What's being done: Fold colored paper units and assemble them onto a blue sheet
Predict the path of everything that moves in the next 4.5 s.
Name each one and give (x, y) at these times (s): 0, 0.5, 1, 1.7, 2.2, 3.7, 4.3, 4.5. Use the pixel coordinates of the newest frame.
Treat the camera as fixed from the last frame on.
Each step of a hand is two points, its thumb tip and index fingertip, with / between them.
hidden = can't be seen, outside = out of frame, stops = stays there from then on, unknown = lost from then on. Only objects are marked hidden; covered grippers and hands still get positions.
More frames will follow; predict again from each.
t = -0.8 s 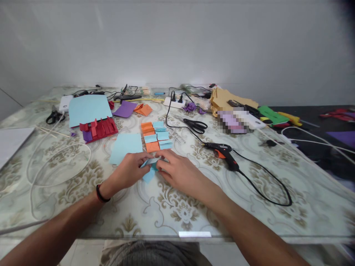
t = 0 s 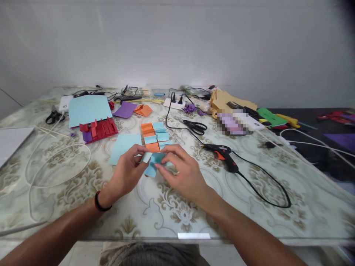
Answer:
small light blue paper square: (152, 163) (160, 165) (165, 180) (164, 168) (156, 162) (155, 169) (156, 169) (156, 166)
left hand: (152, 158)/(149, 154) (154, 172)/(152, 163) (158, 167)/(159, 162) (159, 163)/(156, 163) (156, 158)/(154, 156) (156, 161)/(151, 168) (154, 159)/(152, 164) (155, 162)/(153, 164)
right hand: (159, 163)/(162, 166) (160, 162)/(160, 158) (161, 166)/(160, 165) (164, 163)/(158, 156) (158, 160)/(160, 161) (156, 162)/(160, 166) (159, 160)/(161, 165) (158, 160)/(163, 165)

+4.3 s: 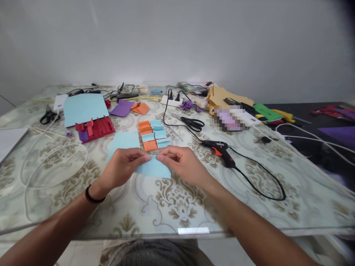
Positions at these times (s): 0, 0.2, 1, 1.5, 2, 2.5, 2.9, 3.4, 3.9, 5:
small light blue paper square: (154, 167) (154, 164) (151, 174) (147, 178) (147, 179) (155, 166) (156, 174) (161, 175) (160, 172) (156, 174)
left hand: (151, 157)/(150, 162) (153, 160)/(150, 162) (153, 162)/(153, 167) (150, 161)/(151, 166) (151, 160)/(152, 162) (152, 158)/(151, 161) (152, 163)/(152, 167) (147, 169)/(148, 173) (155, 166)/(153, 167) (150, 158)/(151, 159)
right hand: (156, 158)/(158, 163) (155, 157)/(160, 163) (155, 161)/(157, 162) (157, 167)/(159, 166) (153, 162)/(156, 164) (157, 159)/(160, 161) (155, 164)/(155, 166) (157, 163)/(160, 165) (156, 160)/(159, 163) (159, 160)/(155, 158)

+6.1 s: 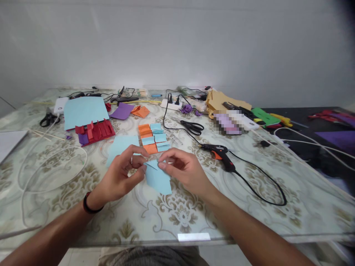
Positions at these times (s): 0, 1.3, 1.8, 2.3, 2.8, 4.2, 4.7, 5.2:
small light blue paper square: (158, 177) (153, 180) (153, 186) (149, 167) (151, 164) (156, 168) (155, 171) (153, 168)
left hand: (145, 166)/(149, 162) (154, 167)/(153, 172) (153, 169)/(152, 178) (148, 155)/(146, 161) (152, 165)/(145, 165) (152, 165)/(152, 166) (153, 166)/(154, 169) (154, 167)/(148, 173)
right hand: (159, 164)/(160, 164) (153, 168)/(157, 175) (155, 172)/(161, 181) (154, 183)/(141, 169) (151, 172)/(156, 170) (156, 165)/(158, 169) (157, 164)/(157, 171) (154, 165)/(161, 175)

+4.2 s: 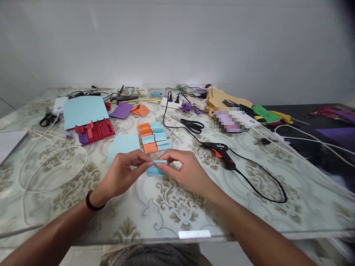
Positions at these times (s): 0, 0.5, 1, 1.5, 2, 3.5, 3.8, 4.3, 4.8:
small light blue paper square: (156, 167) (155, 169) (153, 166) (152, 167) (150, 170) (155, 160) stops
left hand: (152, 164)/(152, 165) (153, 164)/(154, 168) (154, 166)/(148, 172) (152, 160)/(151, 162) (153, 164)/(148, 173) (151, 164)/(158, 154) (152, 168)/(158, 153) (150, 171)/(158, 149) (147, 165)/(156, 150)
right hand: (156, 164)/(158, 167) (157, 163)/(158, 169) (154, 164)/(161, 173) (154, 165)/(160, 174) (154, 164)/(157, 170) (160, 161)/(159, 164) (159, 162)/(164, 163) (160, 165)/(167, 162) (161, 165)/(168, 164)

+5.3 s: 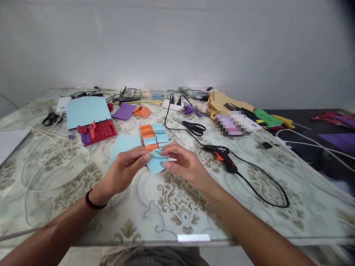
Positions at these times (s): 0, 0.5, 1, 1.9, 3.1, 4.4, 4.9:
left hand: (151, 155)/(159, 157) (155, 163)/(152, 160) (155, 162)/(150, 162) (156, 161)/(147, 163) (155, 161)/(143, 165) (158, 166)/(156, 165) (154, 164)/(156, 163)
right hand: (164, 164)/(161, 156) (159, 166)/(163, 162) (159, 165)/(164, 164) (158, 163)/(163, 163) (157, 163)/(164, 150) (158, 161)/(157, 163) (157, 165)/(161, 169)

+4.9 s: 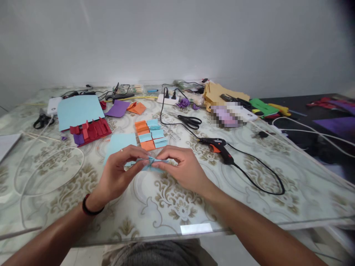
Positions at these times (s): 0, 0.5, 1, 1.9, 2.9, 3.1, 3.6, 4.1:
small light blue paper square: (151, 162) (150, 165) (148, 168) (153, 166) (153, 158) (152, 158) (153, 165) (150, 159)
left hand: (147, 162)/(149, 161) (147, 164)/(151, 164) (148, 163)/(151, 164) (153, 168)/(150, 179) (150, 159)/(143, 173) (150, 158)/(141, 173) (150, 162)/(138, 179) (148, 157)/(147, 154)
right hand: (150, 162)/(155, 166) (150, 164)/(151, 168) (152, 164)/(151, 169) (151, 156)/(154, 164) (153, 154)/(160, 163) (153, 155)/(158, 162) (152, 158)/(153, 160) (154, 156)/(154, 153)

